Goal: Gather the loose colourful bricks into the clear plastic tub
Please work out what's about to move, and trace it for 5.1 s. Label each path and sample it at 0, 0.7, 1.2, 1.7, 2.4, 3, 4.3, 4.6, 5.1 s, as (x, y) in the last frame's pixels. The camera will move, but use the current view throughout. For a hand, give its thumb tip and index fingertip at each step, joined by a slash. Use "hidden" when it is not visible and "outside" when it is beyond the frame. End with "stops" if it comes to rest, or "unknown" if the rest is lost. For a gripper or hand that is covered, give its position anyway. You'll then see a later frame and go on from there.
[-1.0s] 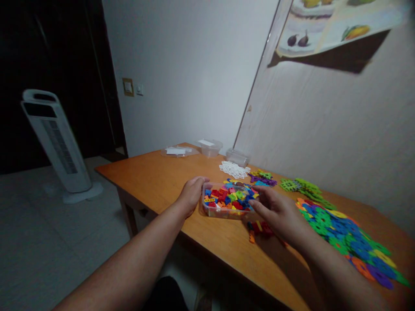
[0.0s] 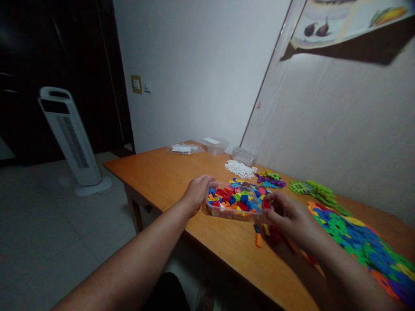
right hand: (267, 212)/(264, 208) (263, 226)/(269, 236) (258, 224)/(260, 232) (264, 202)/(263, 205) (265, 230)/(261, 230) (265, 215)/(262, 221) (273, 224)/(272, 224) (269, 233)/(268, 232) (258, 205)/(255, 189)

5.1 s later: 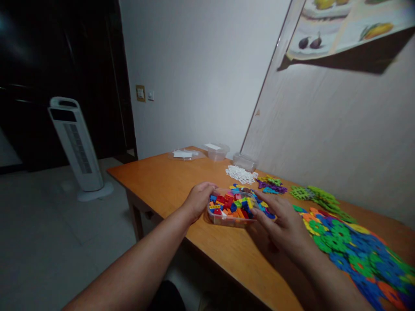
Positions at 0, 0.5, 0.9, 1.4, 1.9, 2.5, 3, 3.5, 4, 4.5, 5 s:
right hand: (259, 212)/(256, 196) (283, 235)/(282, 235) (280, 251)/(277, 249) (265, 220)/(268, 220) (286, 206)/(283, 203) (279, 235)/(280, 237) (239, 205)/(239, 206) (237, 205)/(235, 204) (231, 199)/(229, 196) (307, 221)/(304, 225) (315, 255)/(311, 260)

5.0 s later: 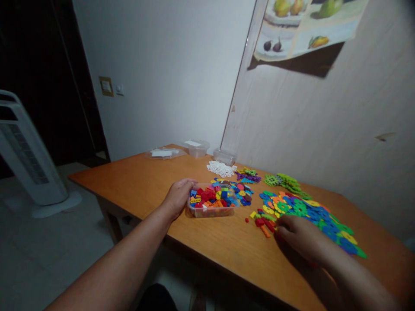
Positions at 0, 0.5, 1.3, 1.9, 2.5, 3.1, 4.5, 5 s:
right hand: (282, 231)/(279, 235) (266, 217)/(269, 222) (257, 195)/(257, 198) (264, 213)/(262, 214) (264, 215)/(261, 214) (255, 205)/(258, 202) (256, 203)/(262, 209) (216, 196)/(217, 200)

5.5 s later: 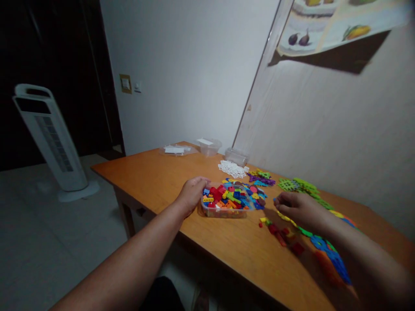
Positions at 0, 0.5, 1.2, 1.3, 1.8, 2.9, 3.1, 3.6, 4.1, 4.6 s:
right hand: (277, 209)/(278, 212) (287, 232)/(285, 231) (281, 225)/(277, 228) (281, 227)/(276, 229) (283, 227)/(278, 229) (279, 217)/(281, 219) (280, 223)/(281, 225) (245, 196)/(244, 196) (274, 219)/(276, 224) (267, 212)/(271, 218)

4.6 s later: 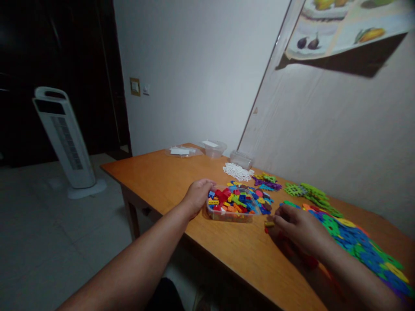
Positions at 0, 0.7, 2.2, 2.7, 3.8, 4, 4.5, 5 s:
right hand: (273, 217)/(277, 223) (264, 204)/(264, 208) (268, 214)/(269, 219) (282, 226)/(281, 230) (277, 201)/(278, 208) (290, 227)/(296, 235) (283, 216)/(288, 223) (241, 186)/(242, 188)

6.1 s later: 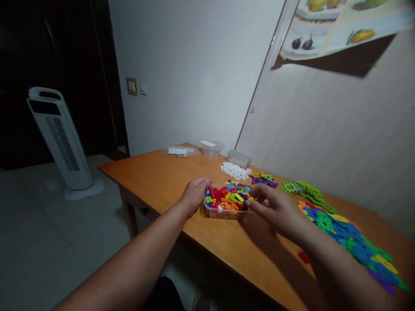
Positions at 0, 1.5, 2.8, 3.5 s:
right hand: (252, 203)/(252, 200) (280, 198)/(276, 198) (228, 196)/(225, 193) (250, 196)/(246, 193)

